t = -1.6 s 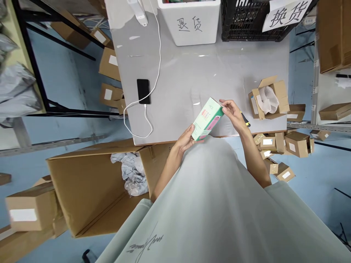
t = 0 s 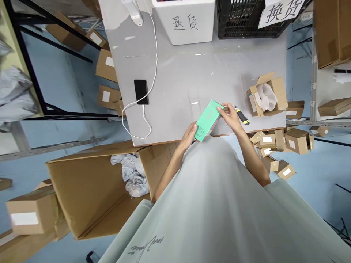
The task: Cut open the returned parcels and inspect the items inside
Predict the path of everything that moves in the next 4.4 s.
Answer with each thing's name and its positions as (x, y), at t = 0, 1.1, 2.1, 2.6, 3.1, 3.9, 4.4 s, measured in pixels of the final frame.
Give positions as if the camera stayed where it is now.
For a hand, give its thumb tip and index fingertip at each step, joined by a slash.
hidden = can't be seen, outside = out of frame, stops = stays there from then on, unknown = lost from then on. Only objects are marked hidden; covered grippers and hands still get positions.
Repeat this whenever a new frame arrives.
green product box with pink bottle picture: (208, 121) (196, 122) (193, 122) (198, 123) (198, 123) (194, 121) (197, 123)
left hand: (196, 123)/(202, 123) (187, 123)/(187, 119) (175, 116)/(187, 120) (179, 115)/(190, 121) (180, 116)/(192, 121) (175, 115)/(186, 120) (178, 114)/(187, 120)
right hand: (217, 107)/(220, 108) (205, 121)/(212, 116) (222, 113)/(220, 103) (216, 122)/(212, 124) (220, 118)/(220, 125) (212, 122)/(210, 107) (212, 126)/(217, 119)

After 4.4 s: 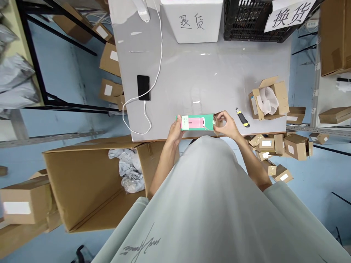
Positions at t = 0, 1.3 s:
green product box with pink bottle picture: (197, 123) (189, 109)
right hand: (212, 127)/(217, 119) (247, 102)/(243, 100)

